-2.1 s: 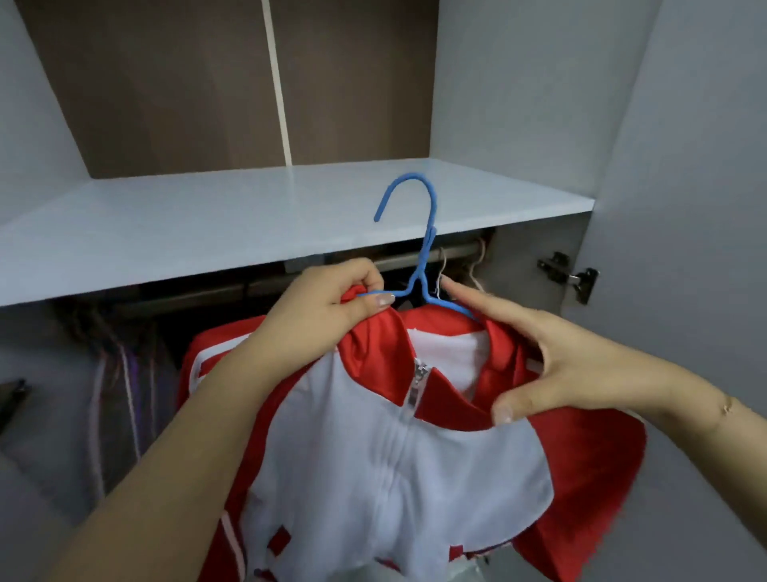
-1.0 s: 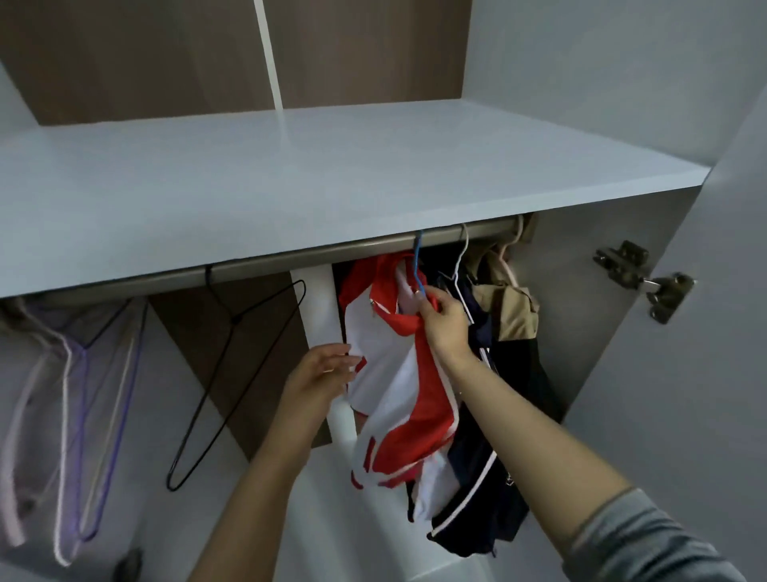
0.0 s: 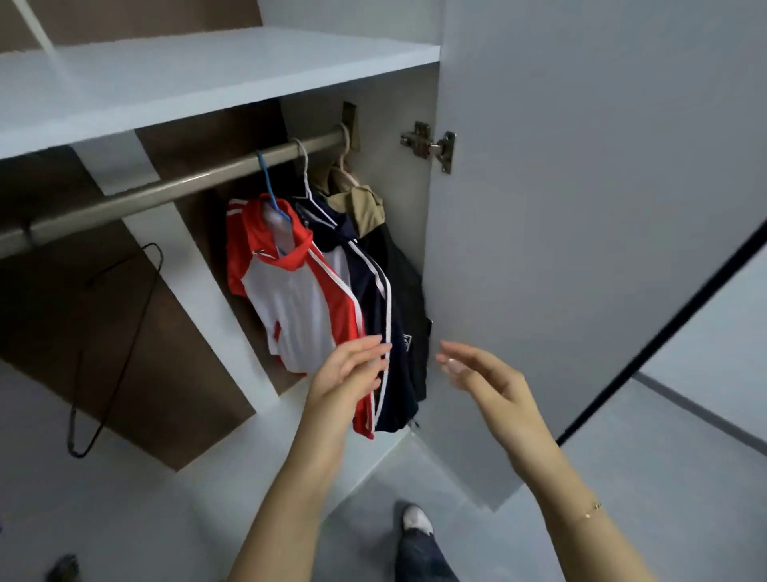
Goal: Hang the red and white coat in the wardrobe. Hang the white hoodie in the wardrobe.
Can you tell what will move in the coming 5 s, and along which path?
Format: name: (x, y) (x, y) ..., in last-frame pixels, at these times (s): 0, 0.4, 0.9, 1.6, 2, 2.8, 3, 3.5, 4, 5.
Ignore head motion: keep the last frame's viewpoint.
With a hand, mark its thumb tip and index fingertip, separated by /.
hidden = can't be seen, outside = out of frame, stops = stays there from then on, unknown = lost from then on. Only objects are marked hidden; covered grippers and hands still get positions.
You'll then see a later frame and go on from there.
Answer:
left hand: (374, 356)/(379, 335) outside unknown
right hand: (444, 361)/(430, 344) outside unknown

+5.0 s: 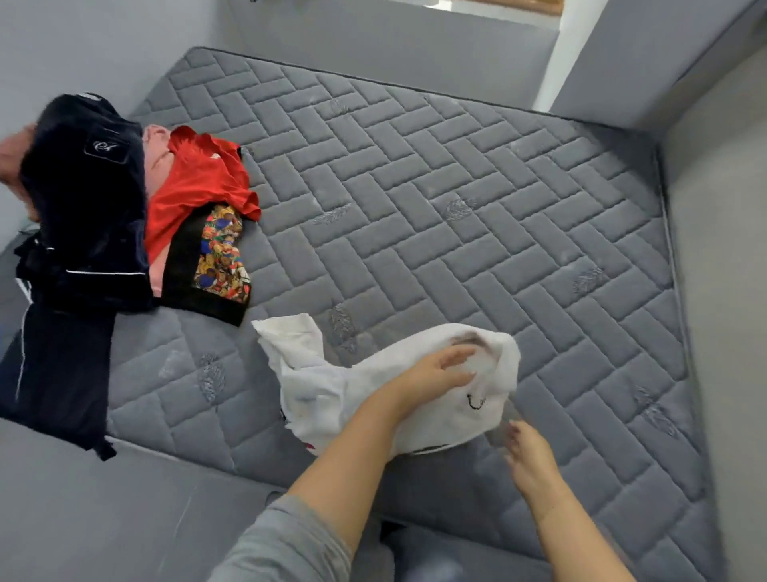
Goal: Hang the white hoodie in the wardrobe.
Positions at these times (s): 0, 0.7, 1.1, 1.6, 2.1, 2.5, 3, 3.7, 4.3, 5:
white hoodie with red stripes: (389, 390) (416, 386) (424, 386) (431, 390) (438, 384) (431, 386) (355, 480) outside hidden hidden
left hand: (471, 373)/(477, 348) (408, 388)/(395, 389) (455, 331)/(448, 317) (420, 331)/(426, 324) (428, 361)/(412, 349) (426, 364)/(425, 367) (307, 482)/(312, 462) unknown
right hand: (502, 419)/(492, 413) (441, 395)/(454, 367) (494, 423)/(487, 399) (480, 412)/(477, 411) (516, 402)/(508, 402) (505, 392)/(497, 379) (414, 442)/(401, 439) unknown

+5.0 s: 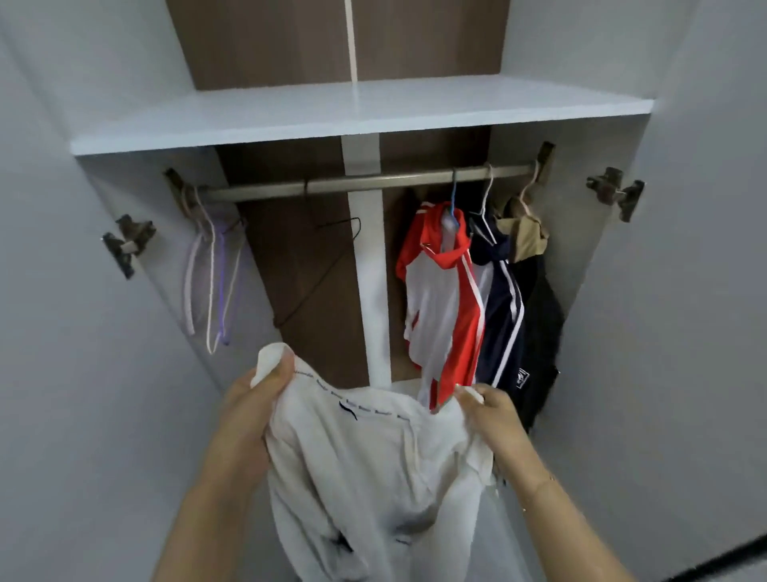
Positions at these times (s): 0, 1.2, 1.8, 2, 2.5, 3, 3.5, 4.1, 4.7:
white hoodie with red stripes: (378, 480) (322, 357) (301, 441) (281, 478) (309, 529) (373, 504) (391, 449) (312, 442) (410, 473)
dark purple wire hanger: (318, 252) (344, 234) (387, 415) (393, 463) (403, 501) (400, 448) (364, 332) (331, 213) (347, 416)
left hand: (296, 357)/(310, 372) (295, 303)/(286, 306) (226, 316)/(242, 317) (240, 361)/(266, 347) (271, 386)/(271, 373) (362, 373)/(356, 363) (341, 330)/(341, 330) (241, 251)/(238, 254) (286, 422)/(271, 442)
right hand: (458, 391)/(468, 412) (345, 198)/(342, 213) (393, 377)/(421, 397) (398, 424)/(428, 457) (412, 459)/(457, 502) (387, 410)/(424, 437) (430, 298)/(414, 286) (357, 437)/(355, 444) (419, 270)/(433, 299)

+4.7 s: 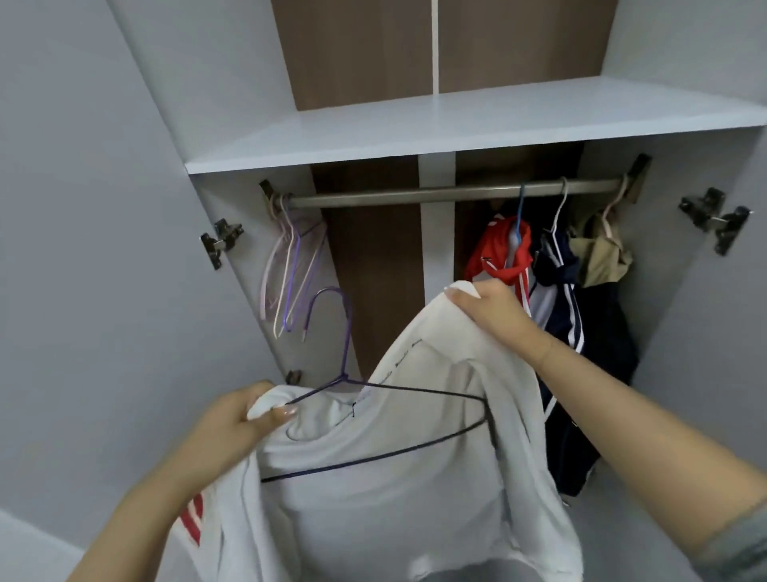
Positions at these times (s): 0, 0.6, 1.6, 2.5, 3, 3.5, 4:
white hoodie with red stripes: (401, 480) (400, 471) (404, 355) (537, 280) (433, 330) (391, 322) (364, 336)
dark purple wire hanger: (354, 414) (380, 366) (383, 206) (398, 115) (444, 208) (381, 234) (357, 227)
left hand: (298, 407)/(286, 421) (320, 353)/(319, 349) (235, 201)/(254, 195) (449, 356)/(450, 346) (259, 212)/(274, 214) (246, 101)/(248, 106) (291, 100)/(289, 91)
right hand: (449, 287)/(462, 318) (430, 336)/(434, 341) (481, 165)/(491, 185) (476, 64)/(486, 75) (503, 165)/(530, 185) (441, 202)/(475, 228) (396, 235)/(432, 259)

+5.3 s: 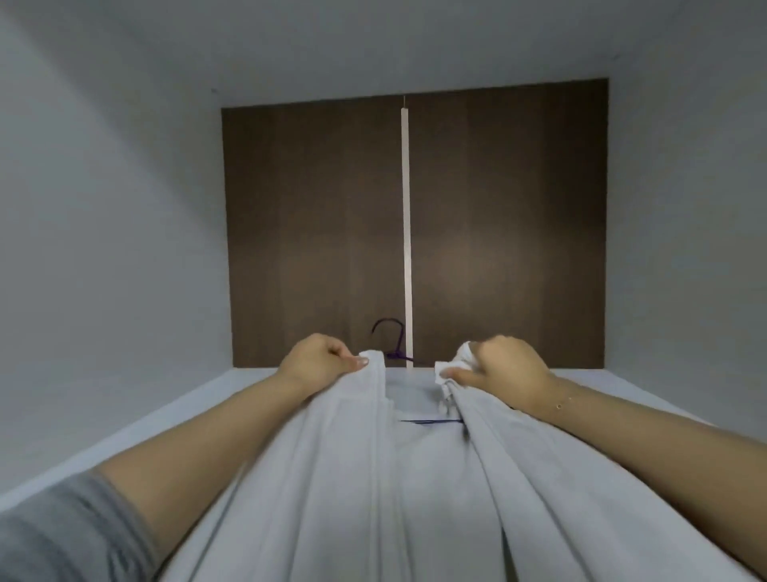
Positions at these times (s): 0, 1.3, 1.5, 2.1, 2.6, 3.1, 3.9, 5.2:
white hoodie with red stripes: (407, 492) outside outside outside outside hidden hidden hidden

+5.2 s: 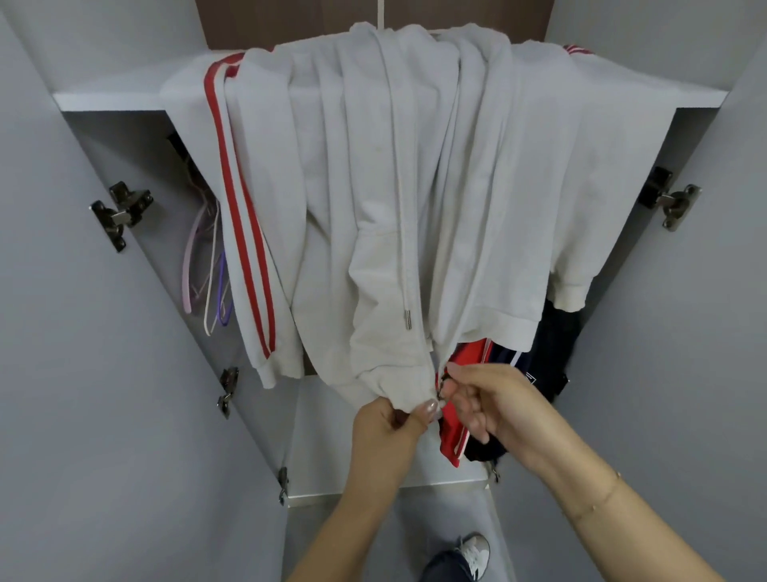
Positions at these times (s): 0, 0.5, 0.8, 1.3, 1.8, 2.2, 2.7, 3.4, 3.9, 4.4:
white hoodie with red stripes: (401, 204) (380, 206) (389, 201) (398, 213) (409, 192) (407, 176) (421, 166) (405, 131) (398, 143) (404, 143)
dark purple wire hanger: hidden hidden hidden hidden hidden outside outside outside (399, 14) outside
left hand: (428, 398)/(415, 417) (378, 399)/(366, 409) (444, 309)/(425, 297) (444, 319)/(438, 332) (480, 194)/(453, 175) (470, 184)/(448, 201) (477, 30)/(442, 56) outside/(417, 3) (416, 39)/(399, 44) outside
right hand: (442, 364)/(442, 397) (424, 227)/(446, 274) (419, 238)/(477, 272) (431, 128)/(490, 133) (444, 61)/(480, 86) outside/(498, 14) outside outside (397, 29)/(413, 46) outside

